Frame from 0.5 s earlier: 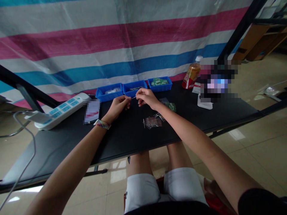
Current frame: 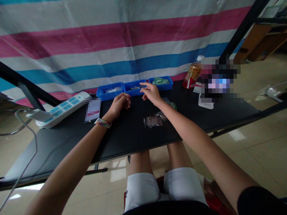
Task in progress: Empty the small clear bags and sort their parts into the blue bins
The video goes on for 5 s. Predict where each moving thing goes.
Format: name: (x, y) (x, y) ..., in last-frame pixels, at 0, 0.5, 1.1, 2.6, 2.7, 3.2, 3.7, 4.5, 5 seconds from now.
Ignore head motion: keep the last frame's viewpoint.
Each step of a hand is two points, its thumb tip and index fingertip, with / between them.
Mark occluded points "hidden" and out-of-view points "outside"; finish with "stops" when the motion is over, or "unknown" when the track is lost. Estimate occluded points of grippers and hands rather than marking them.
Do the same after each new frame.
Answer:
thin metal pin: (145, 122) (145, 122) (133, 108) (137, 98) (136, 99) (137, 100) hidden hidden hidden
small clear bag of metal parts: hidden hidden hidden hidden hidden hidden hidden (146, 115) (138, 101)
left hand: (129, 96)/(129, 97) (130, 97)/(130, 98) (132, 97)/(132, 102) (132, 97)/(134, 103) (133, 98)/(134, 103) (136, 102)/(134, 102) (133, 101)/(134, 100) (134, 101)/(135, 102) (139, 104)/(135, 104)
right hand: (139, 89)/(139, 87) (140, 121)/(145, 118) (134, 106)/(133, 105) (140, 99)/(141, 99) (140, 100)/(141, 99) (140, 100)/(142, 99) (142, 95)/(141, 94) (142, 113)/(143, 111) (138, 102)/(141, 99)

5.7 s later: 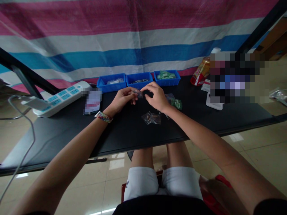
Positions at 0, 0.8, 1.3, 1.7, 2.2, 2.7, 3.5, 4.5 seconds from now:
small clear bag of metal parts: (140, 94) (118, 83) hidden hidden hidden hidden hidden hidden
small clear bag of metal parts: (147, 118) (147, 118) (147, 117) (142, 100) (141, 97) (140, 93) (142, 95) (114, 82)
small clear bag of metal parts: (156, 119) (156, 119) (156, 119) (156, 119) (156, 119) (156, 119) (156, 119) (150, 112)
left hand: (139, 95)/(138, 93) (122, 85)/(121, 85) (126, 89)/(126, 87) (133, 90)/(135, 93) (142, 97)/(139, 99) (136, 89)/(138, 102) (141, 96)/(139, 94) (110, 81)/(108, 80)
right hand: (147, 95)/(142, 94) (145, 116)/(144, 114) (144, 117)/(146, 112) (139, 97)/(144, 96) (141, 96)/(142, 93) (141, 95)/(142, 94) (142, 92)/(145, 92) (147, 117)/(146, 108)

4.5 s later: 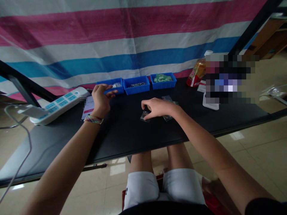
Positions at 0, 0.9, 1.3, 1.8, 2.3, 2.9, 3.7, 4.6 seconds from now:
small clear bag of metal parts: (146, 116) (143, 111) (141, 98) (138, 98) (135, 97) (137, 96) (110, 87) hidden
small clear bag of green parts: (175, 103) (175, 103) (175, 103) (175, 103) (175, 103) (175, 103) (174, 106) (155, 100)
left hand: (107, 87)/(106, 86) (114, 90)/(115, 87) (137, 99)/(136, 100) (136, 98)/(132, 99) (133, 92)/(137, 103) (138, 99)/(137, 101) (106, 82)/(107, 85) (125, 91)/(127, 93)
right hand: (145, 120)/(144, 112) (143, 111)/(141, 109) (137, 97)/(142, 94) (138, 97)/(142, 97) (139, 97)/(139, 98) (141, 96)/(141, 92) (167, 103)/(168, 100) (155, 100)/(155, 95)

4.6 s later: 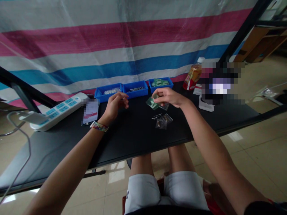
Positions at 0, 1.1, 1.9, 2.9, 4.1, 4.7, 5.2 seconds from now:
small clear bag of green parts: (153, 103) (138, 100) (171, 76) hidden hidden hidden hidden
thin metal pin: (154, 118) (154, 118) (154, 118) (144, 102) (141, 101) stops
left hand: (125, 95)/(127, 98) (138, 101)/(138, 105) (146, 116)/(150, 111) (144, 108)/(139, 108) (142, 103)/(138, 107) (139, 102)/(137, 103) (139, 102)/(137, 104)
right hand: (153, 103)/(153, 99) (142, 102)/(138, 101) (170, 81)/(168, 78) (150, 96)/(150, 99) (140, 103)/(141, 103) (141, 99)/(144, 99) (142, 100)/(145, 99)

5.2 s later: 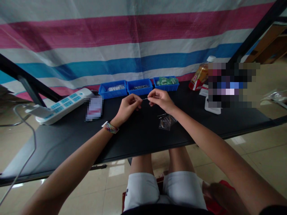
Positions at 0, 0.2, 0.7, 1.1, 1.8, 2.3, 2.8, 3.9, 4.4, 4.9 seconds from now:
thin metal pin: (145, 99) (146, 99) (146, 100) (147, 100) (146, 84) hidden hidden hidden hidden hidden
thin metal pin: (161, 115) (161, 115) (161, 115) (161, 115) (161, 115) (161, 115) hidden (146, 99) stops
left hand: (144, 100)/(141, 102) (144, 101)/(141, 101) (142, 98)/(141, 103) (145, 101)/(142, 105) (148, 108)/(147, 103) (153, 117)/(159, 115) (143, 109)/(147, 110) (143, 100)/(141, 100) (141, 98)/(141, 105) (142, 101)/(141, 101)
right hand: (147, 99)/(150, 98) (147, 97)/(151, 97) (147, 98)/(151, 97) (148, 98)/(151, 96) (151, 87)/(152, 86) (153, 94)/(150, 96) (152, 106)/(151, 107) (146, 97)/(148, 97) (146, 100)/(149, 97) (148, 98)/(149, 97)

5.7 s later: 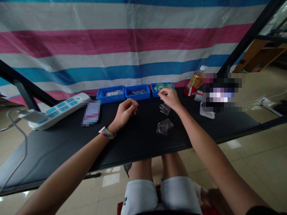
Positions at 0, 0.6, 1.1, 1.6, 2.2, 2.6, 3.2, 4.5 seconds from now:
small clear bag of metal parts: (165, 110) (165, 110) (165, 111) (146, 110) (142, 109) (141, 106) (141, 107) (112, 94)
left hand: (138, 105)/(138, 106) (139, 107)/(139, 107) (140, 108)/(139, 108) (146, 109)/(143, 111) (142, 105)/(139, 110) (138, 101)/(140, 114) (143, 108)/(142, 109) (108, 89)/(108, 90)
right hand: (158, 95)/(158, 96) (163, 106)/(166, 106) (164, 109)/(164, 109) (144, 108)/(148, 106) (143, 112)/(144, 107) (142, 108)/(144, 107) (146, 106)/(142, 108) (166, 104)/(163, 102)

